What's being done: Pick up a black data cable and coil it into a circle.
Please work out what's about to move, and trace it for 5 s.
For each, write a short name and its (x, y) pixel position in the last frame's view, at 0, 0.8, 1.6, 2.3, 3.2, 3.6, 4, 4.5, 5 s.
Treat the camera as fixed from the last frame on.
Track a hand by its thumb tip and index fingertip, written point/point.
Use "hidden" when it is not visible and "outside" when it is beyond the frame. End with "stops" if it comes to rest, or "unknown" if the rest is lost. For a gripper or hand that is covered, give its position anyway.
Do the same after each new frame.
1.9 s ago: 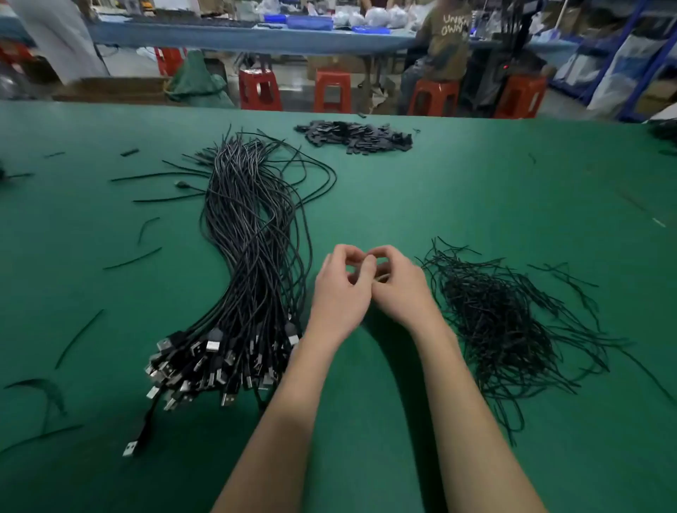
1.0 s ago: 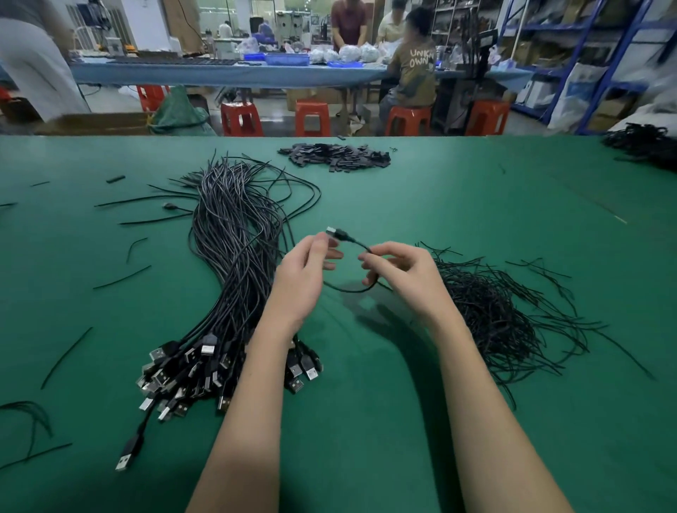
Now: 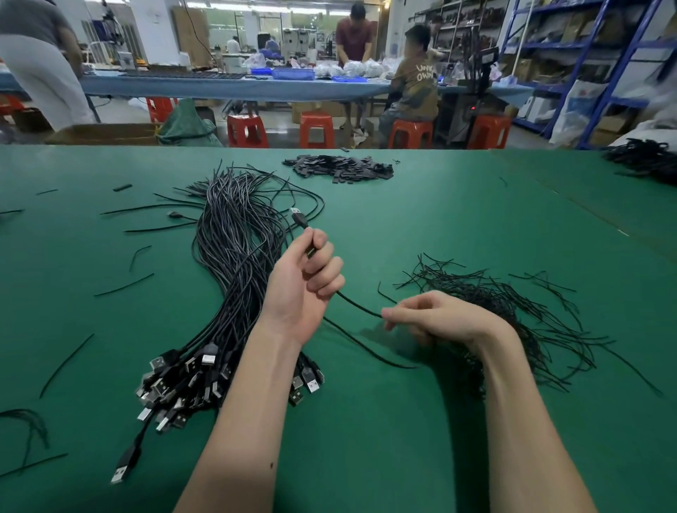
black USB data cable: (344, 296) (352, 272) (345, 269) (337, 284) (343, 273) (349, 260) (360, 266) (361, 272) (356, 269)
left hand: (313, 229)/(318, 248) (336, 240)/(365, 247) (341, 250)/(364, 268) (342, 258)/(368, 283) (334, 251)/(341, 264) (348, 259)/(353, 272) (353, 282)/(362, 275) (351, 272)/(355, 280) (343, 268)/(347, 275)
right hand: (379, 315)/(386, 333) (358, 273)/(347, 263) (358, 244)/(354, 239) (370, 265)/(370, 264) (359, 264)/(356, 261) (360, 262)/(356, 259) (351, 258)/(353, 261) (391, 261)/(395, 267) (439, 290)/(447, 274)

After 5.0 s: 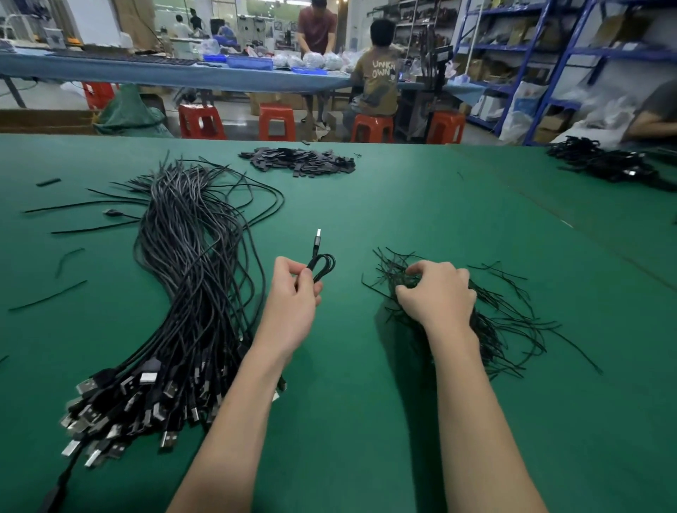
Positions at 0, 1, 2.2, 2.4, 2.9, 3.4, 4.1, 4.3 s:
black USB data cable: (317, 268) (312, 266) (306, 259) (305, 260) (300, 257) (293, 257) (345, 301) (324, 285)
black twist tie: hidden hidden (309, 239) (303, 252) (299, 264) (301, 265) (343, 289) (330, 271)
left hand: (304, 267)/(308, 274) (300, 264)/(304, 271) (296, 256)/(300, 266) (296, 259)/(298, 268) (287, 254)/(289, 265) (282, 259)/(286, 264) (340, 296)/(336, 305) (328, 276)/(325, 283)
right hand: (403, 285)/(410, 269) (386, 268)/(383, 264) (311, 243)/(309, 237) (307, 253)/(305, 248) (304, 260)/(309, 259) (310, 271)/(315, 259) (352, 291)/(343, 262) (334, 268)/(327, 252)

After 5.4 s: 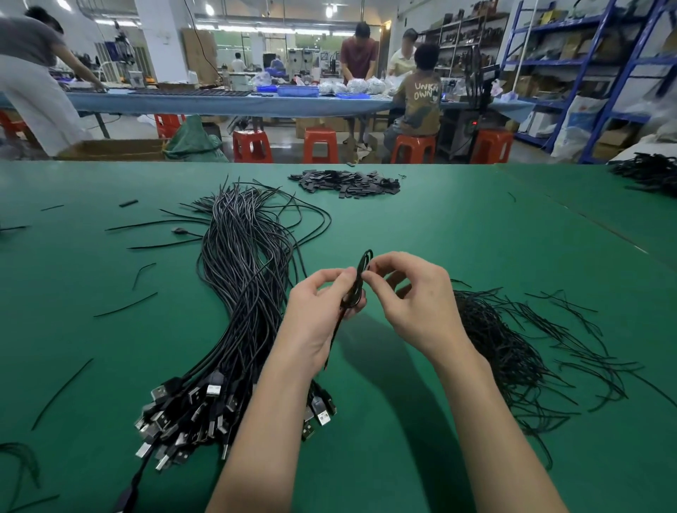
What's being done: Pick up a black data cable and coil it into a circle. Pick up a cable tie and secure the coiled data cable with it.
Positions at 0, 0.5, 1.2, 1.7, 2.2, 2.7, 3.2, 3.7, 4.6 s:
black USB data cable: (357, 283) (359, 281) (344, 278) (338, 284) (335, 284) (337, 287) (333, 281) (348, 268) (366, 247)
black twist tie: (361, 274) (367, 277) (353, 277) (346, 278) (348, 283) (344, 281) (348, 279) (354, 276) hidden
left hand: (352, 271)/(354, 275) (367, 274)/(358, 265) (351, 271)/(344, 263) (342, 271)/(338, 271) (341, 274)/(338, 275) (343, 276)/(340, 279) (339, 270)/(335, 272) (349, 275)/(346, 268) (379, 259)/(365, 235)
right hand: (365, 274)/(369, 277) (362, 279)/(363, 284) (349, 276)/(352, 280) (350, 277)/(354, 282) (355, 293)/(352, 282) (344, 284)/(354, 288) (344, 290)/(346, 277) (355, 280)/(349, 285) (395, 308)/(392, 309)

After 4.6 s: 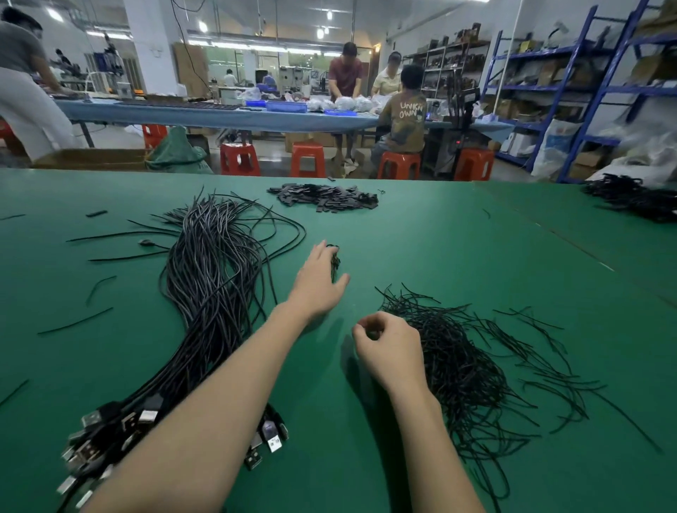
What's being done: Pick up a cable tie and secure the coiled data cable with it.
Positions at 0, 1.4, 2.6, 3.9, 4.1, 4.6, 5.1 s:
black USB data cable: (334, 261) (313, 264) stops
black USB data cable: hidden (334, 329) (331, 344) (287, 293) (266, 294) (315, 278) (331, 299)
left hand: (347, 274)/(334, 250) (326, 314)/(327, 346) (328, 296)/(343, 341) (278, 252)/(320, 258) (257, 242)/(302, 244) (291, 255)/(315, 282) (326, 292)/(332, 330)
right hand: (359, 324)/(358, 326) (336, 316)/(330, 317) (354, 290)/(357, 288) (293, 343)/(289, 337) (320, 392)/(313, 384) (310, 279)/(283, 311) (365, 275)/(344, 285)

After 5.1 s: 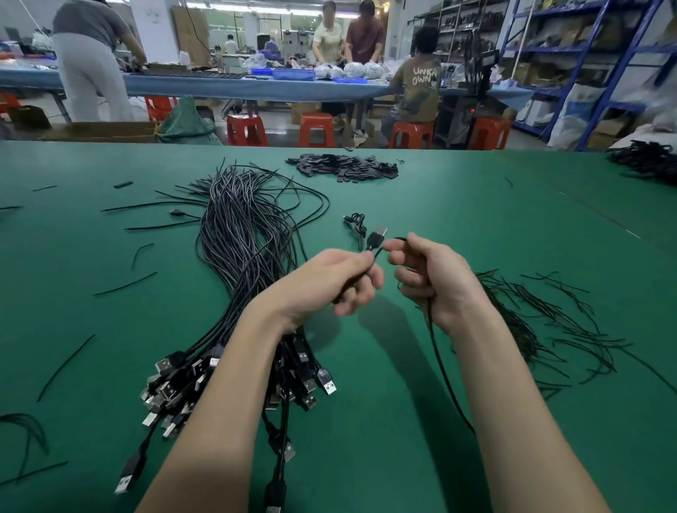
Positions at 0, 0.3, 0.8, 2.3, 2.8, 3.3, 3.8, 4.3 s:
black USB data cable: (376, 259) (351, 241) (348, 272) (362, 250) (390, 263) (356, 262) (367, 259) (376, 257)
black twist tie: hidden hidden hidden hidden hidden hidden (385, 238) (373, 254)
left hand: (372, 252)/(380, 287) (338, 228)/(368, 251) (350, 238)/(366, 274) (361, 247)/(372, 255) (382, 255)/(384, 262) (350, 258)/(350, 259) (358, 255)/(359, 264) (366, 253)/(365, 265)
right hand: (406, 237)/(387, 247) (391, 218)/(370, 244) (384, 290)/(376, 278) (366, 249)/(364, 241) (383, 240)/(386, 247) (423, 307)/(431, 302) (386, 239)/(386, 244) (375, 251)/(379, 253)

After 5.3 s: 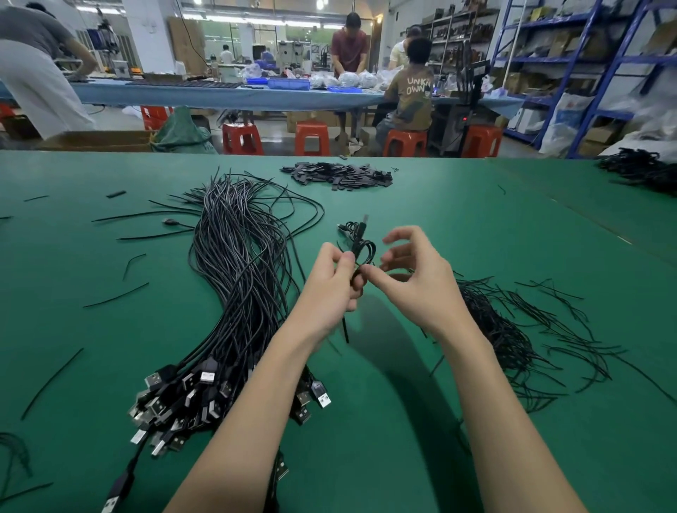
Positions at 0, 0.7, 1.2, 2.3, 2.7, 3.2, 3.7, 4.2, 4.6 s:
black USB data cable: (360, 260) (364, 266) (397, 307) (367, 271) (358, 265) (368, 261) (351, 259) (340, 264) (342, 265)
black twist tie: (359, 270) (366, 281) (391, 288) (376, 269) (364, 258) (372, 264) (357, 253) (353, 262) (354, 262)
left hand: (348, 252)/(345, 268) (355, 259)/(346, 275) (393, 306)/(381, 307) (375, 274)/(367, 275) (362, 252)/(356, 259) (370, 267)/(364, 258) (353, 252)/(351, 252) (345, 254)/(340, 253) (348, 259)/(343, 258)
right hand: (366, 264)/(382, 245) (369, 288)/(370, 299) (391, 280)/(398, 291) (381, 266)/(383, 274) (370, 257)/(370, 260) (366, 271)/(366, 272) (360, 254)/(361, 255) (350, 271)/(354, 261) (355, 262)/(353, 267)

